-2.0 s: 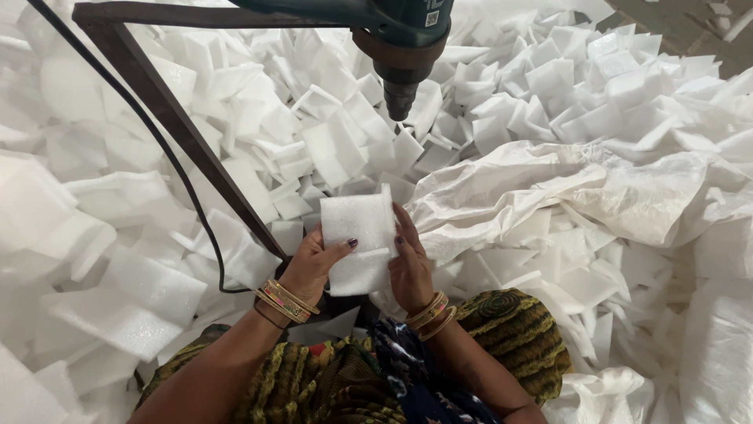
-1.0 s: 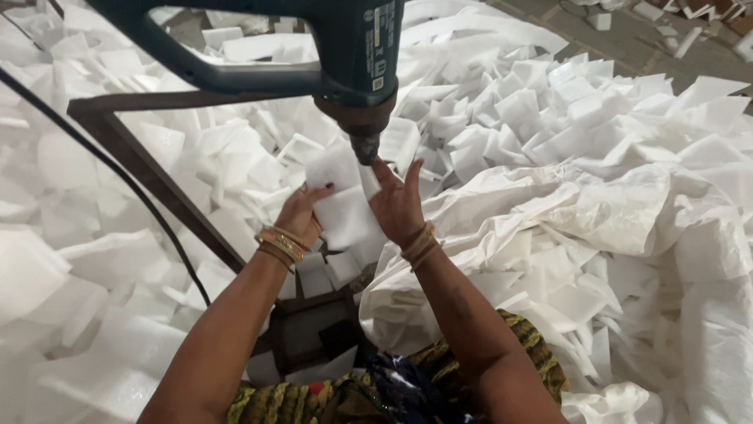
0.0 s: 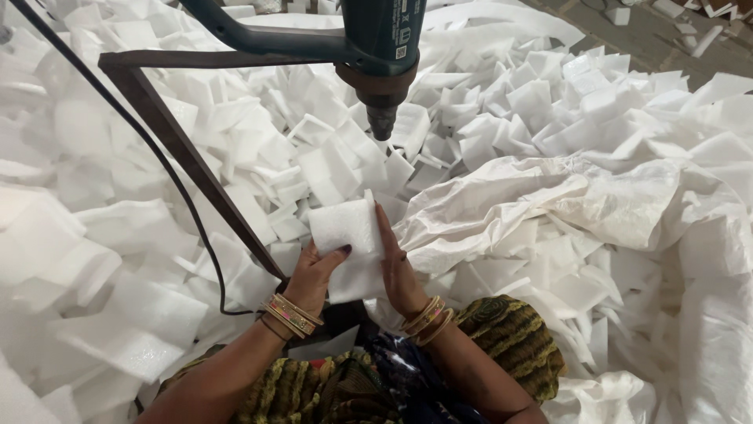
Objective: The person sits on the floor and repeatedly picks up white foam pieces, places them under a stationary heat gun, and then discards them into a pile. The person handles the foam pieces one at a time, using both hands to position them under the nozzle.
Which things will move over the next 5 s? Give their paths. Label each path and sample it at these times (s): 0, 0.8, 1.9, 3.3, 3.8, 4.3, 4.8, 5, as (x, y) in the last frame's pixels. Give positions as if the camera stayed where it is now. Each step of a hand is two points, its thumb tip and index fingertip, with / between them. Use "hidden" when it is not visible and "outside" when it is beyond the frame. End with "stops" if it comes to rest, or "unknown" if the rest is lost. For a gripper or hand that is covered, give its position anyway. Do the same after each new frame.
white foam corner piece: (348, 245) (356, 236) (396, 203) (364, 237) (378, 227) (450, 249) hidden hidden
left hand: (344, 251)/(348, 234) (313, 189)/(320, 186) (369, 151)/(379, 160) (338, 212)/(348, 203) (359, 197)/(365, 181) (333, 231)/(334, 224) (304, 238)/(303, 229) (330, 243)/(326, 226)
right hand: (400, 251)/(382, 207) (387, 248)/(384, 224) (404, 191)/(410, 177) (384, 292)/(375, 254) (406, 202)/(408, 190) (461, 215)/(463, 215) (589, 230)/(579, 226) (560, 283)/(567, 273)

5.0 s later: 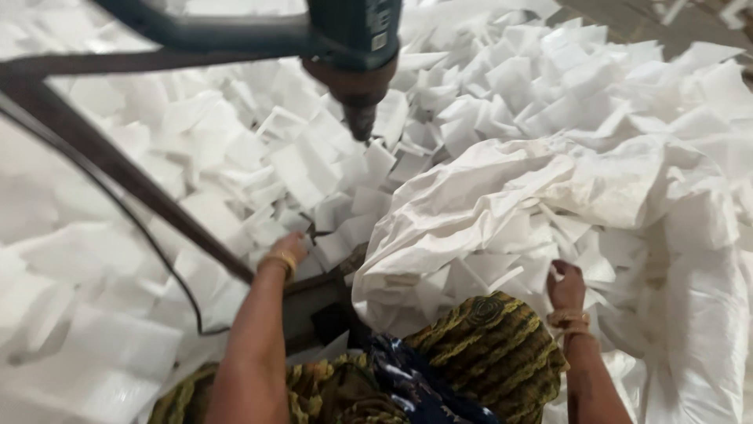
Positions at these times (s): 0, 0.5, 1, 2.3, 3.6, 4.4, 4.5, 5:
white folded foam piece: hidden hidden (343, 251) (335, 259) (346, 268) (346, 252) (345, 246) (328, 168)
white flat foam square: hidden hidden (543, 254) (395, 252) (382, 255) (380, 242) (378, 234) (368, 162)
left hand: (309, 248)/(303, 231) (321, 256)/(329, 246) (333, 244)/(329, 233) (315, 248)/(327, 243) (342, 266)/(352, 259) (337, 246)/(347, 238) (333, 247)/(341, 229) (311, 145)/(322, 138)
right hand: (546, 270)/(552, 259) (545, 282)/(542, 248) (537, 253)/(546, 238) (404, 254)/(386, 238) (390, 260)/(381, 235) (407, 252)/(378, 223) (422, 244)/(374, 216) (405, 127)/(347, 128)

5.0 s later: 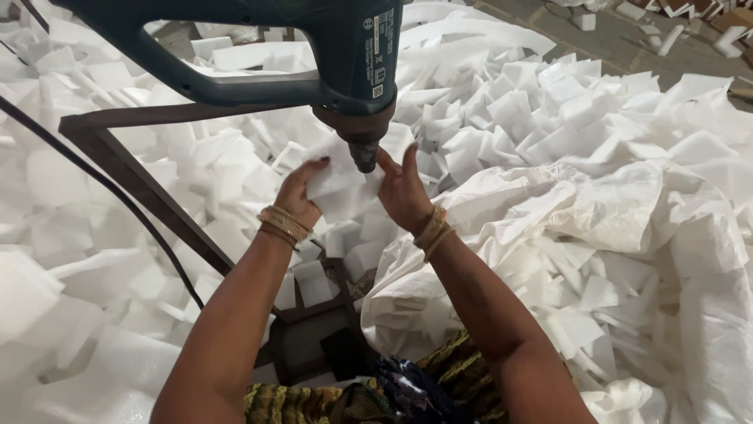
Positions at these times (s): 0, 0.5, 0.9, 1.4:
white folded foam piece: (338, 183) (348, 258) (352, 254) (357, 222)
white flat foam square: (375, 177) (379, 245) (384, 238) (383, 209)
left hand: (323, 162)/(332, 156) (345, 250)/(352, 241) (348, 250)/(356, 244) (352, 214)/(358, 208)
right hand: (409, 144)/(355, 146) (392, 282)/(382, 223) (387, 231)/(377, 215) (394, 197)/(380, 180)

